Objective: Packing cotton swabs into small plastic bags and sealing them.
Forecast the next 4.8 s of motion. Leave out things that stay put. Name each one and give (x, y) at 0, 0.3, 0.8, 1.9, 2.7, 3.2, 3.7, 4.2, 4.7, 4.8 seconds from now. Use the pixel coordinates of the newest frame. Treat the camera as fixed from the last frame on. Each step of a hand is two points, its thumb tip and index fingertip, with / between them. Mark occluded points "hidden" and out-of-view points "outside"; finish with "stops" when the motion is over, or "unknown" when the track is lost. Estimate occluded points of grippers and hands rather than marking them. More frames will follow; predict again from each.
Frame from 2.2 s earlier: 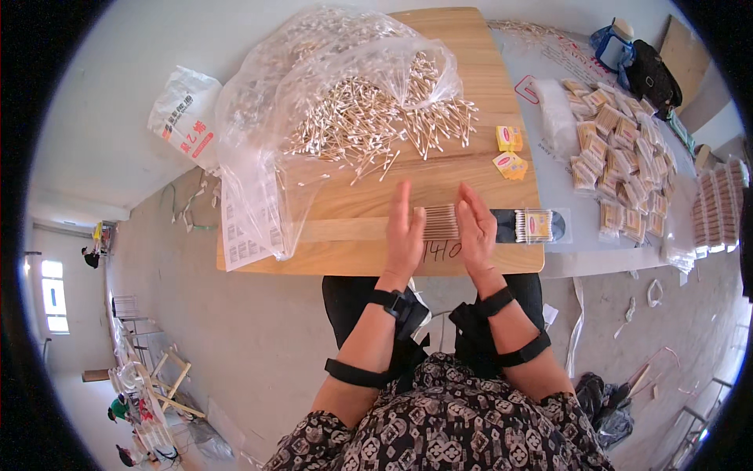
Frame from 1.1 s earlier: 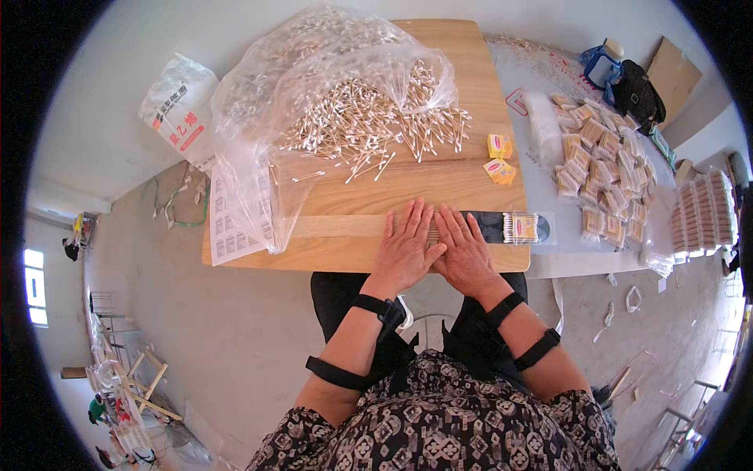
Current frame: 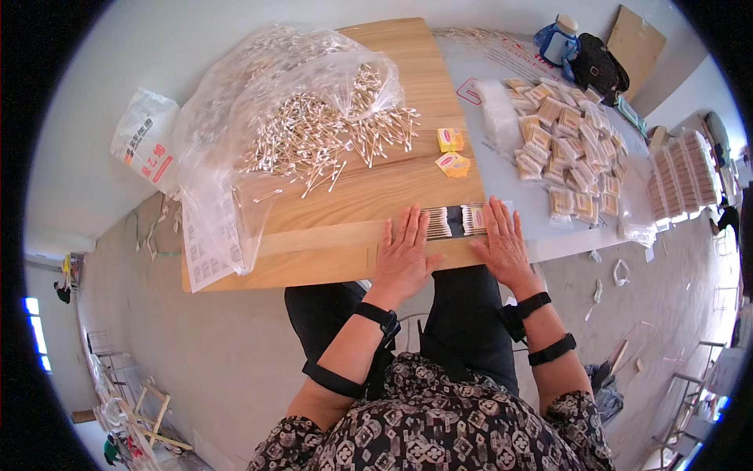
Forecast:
bunch of wooden cotton swabs: (428, 224) (451, 222) hidden (478, 220) hidden hidden hidden hidden hidden hidden
bunch of wooden cotton swabs: hidden hidden hidden hidden (383, 228) (375, 214) (388, 220) (387, 228) stops
left hand: (439, 256)/(423, 214) (455, 256)/(439, 213) unknown
right hand: (473, 243)/(490, 203) (469, 244)/(487, 205) (518, 206)/(511, 199) (519, 214)/(526, 209) (397, 238)/(395, 217) (398, 237)/(400, 228) (401, 238)/(403, 220) (399, 239)/(397, 212) (401, 237)/(399, 218) (401, 237)/(400, 219)

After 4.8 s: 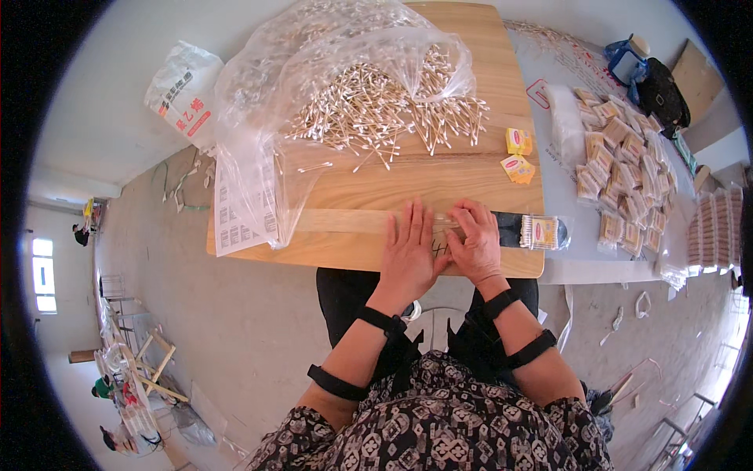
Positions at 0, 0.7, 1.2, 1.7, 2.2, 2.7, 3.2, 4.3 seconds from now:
left hand: (448, 255)/(427, 210) (450, 259)/(439, 215) (379, 161)/(363, 154) (401, 189)/(396, 188) (379, 161)/(382, 156) (426, 200)/(423, 192) (379, 161)/(370, 154) (359, 154)/(358, 152)

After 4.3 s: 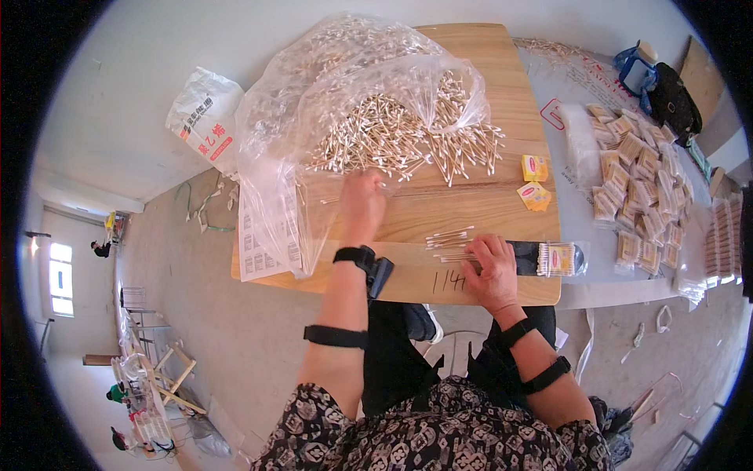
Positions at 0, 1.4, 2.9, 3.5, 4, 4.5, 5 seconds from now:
bunch of wooden cotton swabs: (453, 246) (454, 246) (468, 246) hidden hidden hidden (475, 255)
left hand: (381, 185)/(380, 182) (437, 218)/(440, 213) (467, 255)/(460, 226) (469, 257)/(465, 218) (465, 261)/(456, 217) (451, 254)/(448, 223) (432, 229)/(428, 209)
right hand: (469, 263)/(473, 251) (467, 264)/(471, 248) (483, 253)/(488, 237) (467, 238)/(474, 222) (459, 223)/(464, 208) (470, 228)/(471, 219) (523, 231)/(511, 215)

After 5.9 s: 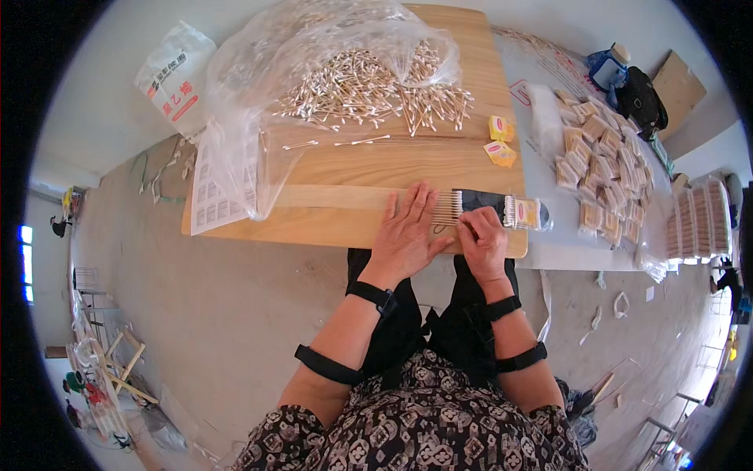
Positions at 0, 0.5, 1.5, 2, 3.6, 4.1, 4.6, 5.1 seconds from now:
bunch of wooden cotton swabs: (442, 207) (443, 208) (442, 210) (444, 210) (435, 210) (436, 210) (464, 204) (493, 208)
left hand: (447, 239)/(432, 190) (448, 238)/(433, 190) (448, 239)/(431, 190) (450, 237)/(432, 191) (440, 238)/(428, 194) (441, 240)/(426, 198) (461, 240)/(453, 195) (490, 239)/(486, 195)
right hand: (463, 224)/(464, 220) (462, 223)/(464, 215) (462, 212)/(464, 203) (456, 226)/(463, 200) (434, 239)/(447, 197) (432, 241)/(448, 198) (503, 225)/(525, 192) (500, 225)/(517, 195)

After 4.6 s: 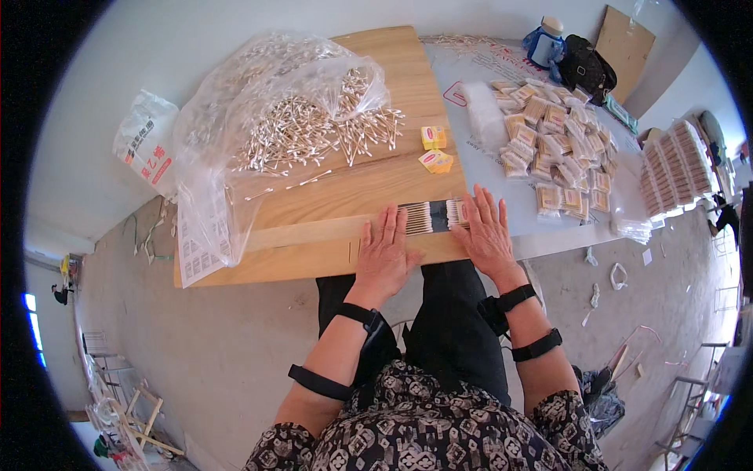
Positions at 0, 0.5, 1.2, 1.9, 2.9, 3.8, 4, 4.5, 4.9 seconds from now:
bunch of wooden cotton swabs: (412, 218) (441, 215) (456, 217) (470, 219) hidden hidden hidden hidden hidden
bunch of wooden cotton swabs: hidden hidden hidden hidden (360, 231) (366, 215) (355, 220) stops
left hand: (417, 252)/(400, 211) (445, 245)/(432, 204) (438, 200)/(432, 188) (431, 205)/(416, 190) (265, 200)/(260, 195) (349, 169)/(339, 171) (337, 191)/(333, 195) (326, 192)/(322, 196) (345, 211)/(340, 209)
right hand: (455, 229)/(470, 192) (454, 229)/(465, 196) (483, 197)/(467, 194) (504, 204)/(488, 199) (379, 230)/(377, 224) stops

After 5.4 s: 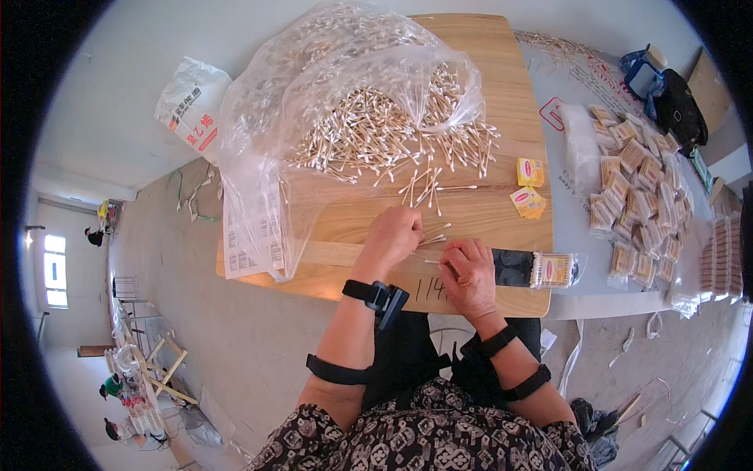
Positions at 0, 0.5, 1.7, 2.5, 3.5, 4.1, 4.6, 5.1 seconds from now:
bunch of wooden cotton swabs: (434, 245) (436, 247) (438, 256) (437, 256) (428, 253) (431, 255) (448, 257) (444, 255)
left hand: (420, 235)/(415, 231) (420, 232)/(417, 228) (423, 218)/(417, 219) (429, 226)/(421, 222) (409, 192)/(400, 189) (414, 219)/(411, 216) (442, 251)/(441, 257) (431, 230)/(429, 229)
right hand: (447, 267)/(450, 262) (450, 269)/(453, 253) (445, 268)/(449, 247) (445, 268)/(450, 247) (443, 263)/(447, 240) (445, 264)/(452, 239) (459, 255)/(457, 242) (467, 248)/(469, 239)

